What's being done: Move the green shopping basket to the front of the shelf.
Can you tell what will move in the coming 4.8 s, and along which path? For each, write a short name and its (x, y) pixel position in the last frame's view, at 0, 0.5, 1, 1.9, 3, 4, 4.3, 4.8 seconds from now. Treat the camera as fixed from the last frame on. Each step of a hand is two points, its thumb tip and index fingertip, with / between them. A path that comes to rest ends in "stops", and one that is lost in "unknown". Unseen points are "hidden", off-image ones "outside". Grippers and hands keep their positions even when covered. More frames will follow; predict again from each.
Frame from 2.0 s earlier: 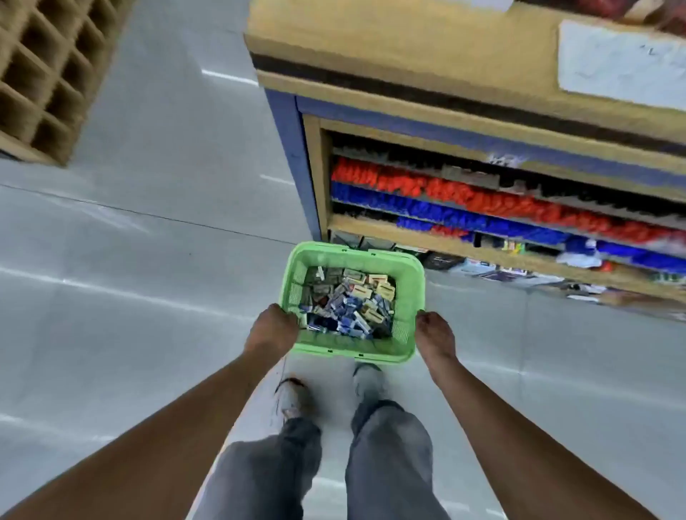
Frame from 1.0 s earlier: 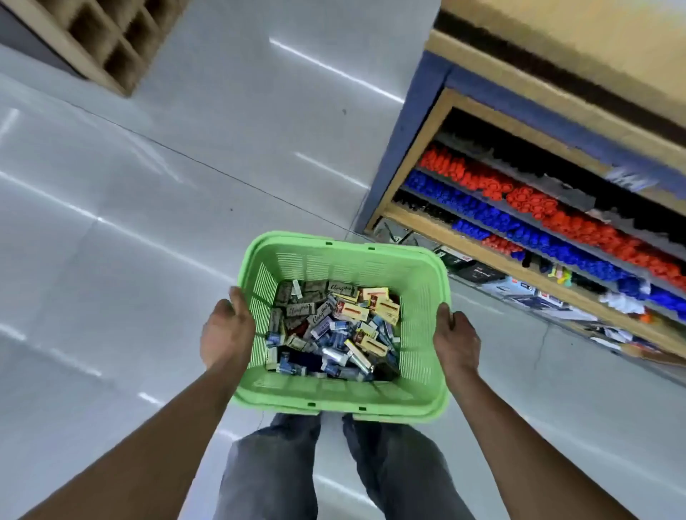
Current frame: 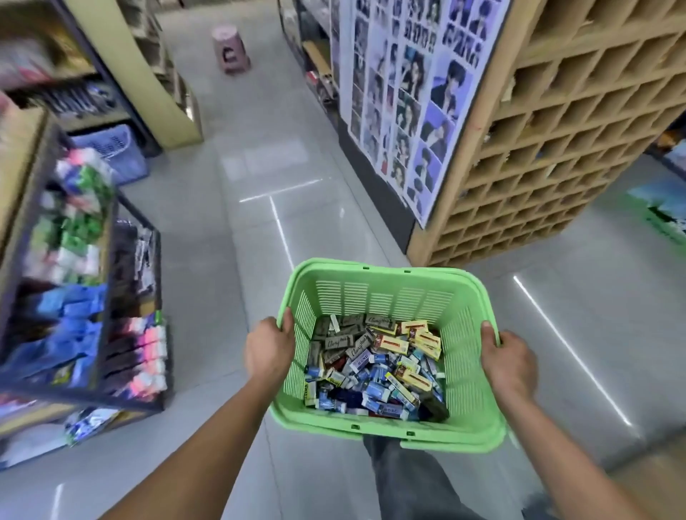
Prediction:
green shopping basket: (386, 354) (315, 199) (264, 98) (228, 2) outside outside outside (261, 17)
left hand: (284, 306)/(281, 341) (226, 174)/(230, 200) (197, 76)/(201, 96) outside outside outside outside (261, 3)/(256, 5)
right hand: (490, 321)/(489, 348) (376, 147)/(386, 167) (311, 59)/(323, 79) outside outside outside outside (270, 17)/(265, 22)

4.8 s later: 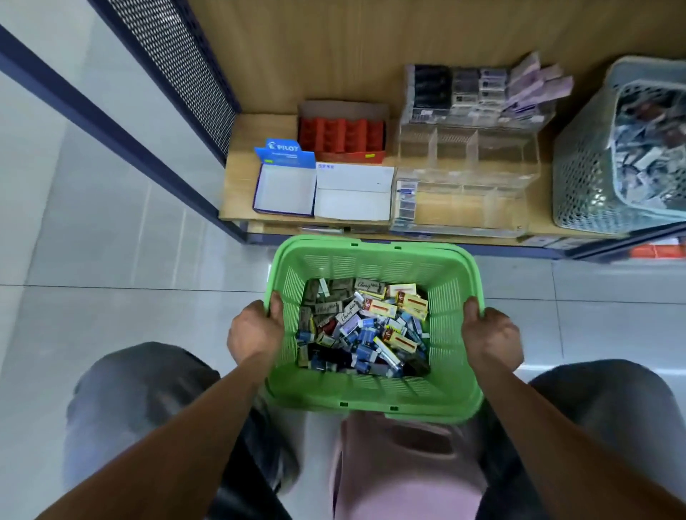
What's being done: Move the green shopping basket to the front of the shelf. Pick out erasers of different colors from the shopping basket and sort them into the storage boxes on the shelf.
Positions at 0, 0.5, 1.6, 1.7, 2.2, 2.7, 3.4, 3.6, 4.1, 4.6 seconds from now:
green shopping basket: (374, 327) (376, 311) stops
dark brown eraser: hidden hidden hidden hidden hidden (371, 287) (391, 304) stops
left hand: (272, 292)/(268, 325) (294, 284)/(292, 310) (354, 307)/(353, 297) (353, 307)/(355, 300) (343, 314)/(324, 282) (347, 316)/(345, 291) (372, 319)/(378, 295) (371, 323)/(377, 304) (372, 320)/(375, 300) (378, 346)/(397, 326)
right hand: (480, 298)/(478, 329) (462, 282)/(465, 306) (394, 309)/(390, 307) (386, 311)/(383, 307) (385, 307)/(374, 275) (387, 312)/(364, 285) (412, 308)/(411, 301) (414, 350)/(413, 328) (412, 301)/(409, 288) (408, 336)/(407, 324)

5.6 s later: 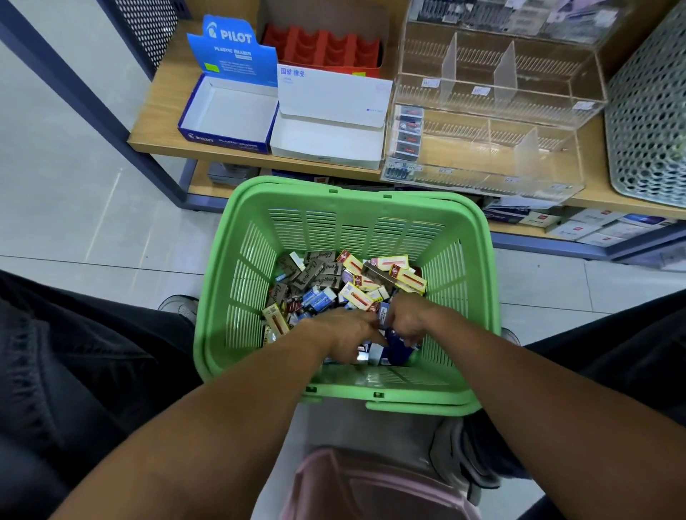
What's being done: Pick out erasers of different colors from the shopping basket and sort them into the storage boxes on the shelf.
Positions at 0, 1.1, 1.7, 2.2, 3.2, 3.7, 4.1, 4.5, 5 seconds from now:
black pencil sharpener: hidden hidden hidden hidden hidden hidden (335, 290) (334, 293) (349, 296)
red pencil sharpener: hidden hidden hidden hidden (357, 360) (418, 325) stops
yellow eraser with red stripe: (358, 298) (358, 298) (358, 298) (358, 298) (358, 298) (358, 298) (337, 313) (349, 344) (349, 344)
left hand: (351, 349)/(386, 338) (336, 333)/(366, 323) (323, 342)/(347, 347) (313, 338)/(336, 320) (316, 329)/(343, 317) (310, 325)/(315, 323) (306, 308)/(329, 275) (304, 306)/(326, 277) (307, 300)/(302, 291)
right hand: (409, 340)/(400, 331) (406, 338)/(389, 323) (396, 339)/(390, 326) (360, 334)/(346, 335) (368, 359)/(352, 355) (392, 290)/(392, 280) (361, 319)/(340, 294) (344, 298)/(334, 281) (353, 300)/(364, 291)

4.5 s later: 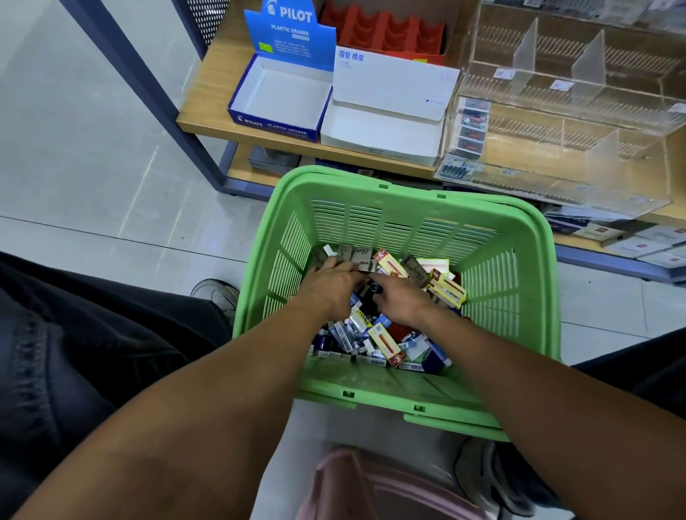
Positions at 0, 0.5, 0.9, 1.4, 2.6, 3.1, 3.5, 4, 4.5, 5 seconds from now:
black pencil sharpener: (370, 292) (387, 297) (437, 297) (451, 301) stops
red pencil sharpener: (399, 332) (399, 332) (399, 332) (394, 331) (462, 286) stops
dark blue pencil sharpener: hidden hidden hidden hidden hidden (329, 344) (329, 344) (330, 334) (402, 318) (436, 361)
left hand: (338, 302)/(361, 274) (341, 296)/(337, 286) (357, 313)/(381, 290) (353, 356)/(367, 342) (335, 316)/(357, 294) (312, 318)/(317, 302) (301, 339)/(310, 338) (316, 319)/(328, 316) (344, 295)/(356, 287) (327, 325)/(341, 309)
right hand: (379, 298)/(369, 279) (389, 302)/(401, 293) (446, 278)/(442, 272) (419, 328)/(401, 312) (379, 337)/(368, 310) (344, 339)/(333, 322) (345, 346)/(332, 335) (338, 342)/(333, 322) (399, 326)/(392, 312) (398, 328)/(376, 307)

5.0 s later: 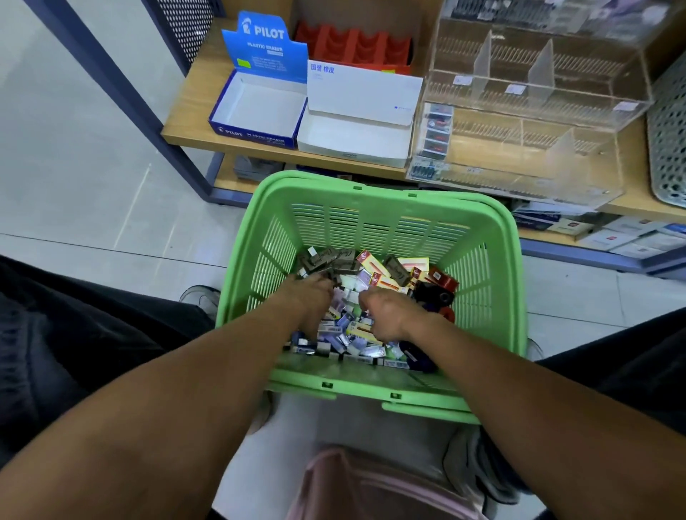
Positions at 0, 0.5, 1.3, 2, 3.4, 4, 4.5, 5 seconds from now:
left hand: (311, 324)/(325, 309) (302, 290)/(308, 289) (305, 284)/(310, 278) (305, 278)/(311, 278) (314, 301)/(290, 268) (303, 318)/(298, 296) (301, 331)/(303, 305) (292, 313)/(301, 302)
right hand: (380, 325)/(359, 306) (349, 324)/(349, 314) (341, 327)/(329, 320) (328, 338)/(310, 337) (331, 333)/(326, 330) (326, 336)/(320, 338) (310, 336)/(309, 326) (322, 323)/(320, 322)

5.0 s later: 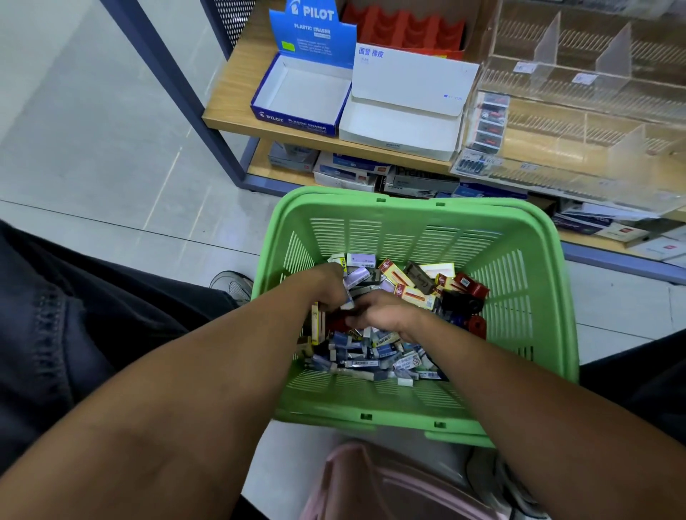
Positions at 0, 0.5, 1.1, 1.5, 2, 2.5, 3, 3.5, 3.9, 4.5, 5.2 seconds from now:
red pencil sharpener: (339, 319) (430, 356) (414, 357) stops
yellow eraser with red stripe: hidden hidden hidden hidden hidden (313, 347) (333, 334) (367, 325) (364, 338) (351, 347) (351, 347)
left hand: (322, 305)/(331, 295) (324, 307)/(325, 314) (318, 362)/(334, 344) (313, 358)/(328, 344) (319, 364)/(341, 351) (308, 324)/(335, 337) (333, 320)/(347, 312) (325, 339)/(322, 320) (322, 347)/(331, 324) (373, 334)/(374, 308) (340, 299)/(330, 299)
right hand: (351, 317)/(349, 317) (426, 338)/(428, 337) (388, 324)/(386, 327) (384, 301)/(374, 301) (391, 321)/(377, 326) (385, 353)/(355, 340) (380, 350)/(352, 333) (369, 328)/(371, 308) (372, 335)/(364, 313) (398, 313)/(394, 307) (373, 299)/(369, 258)

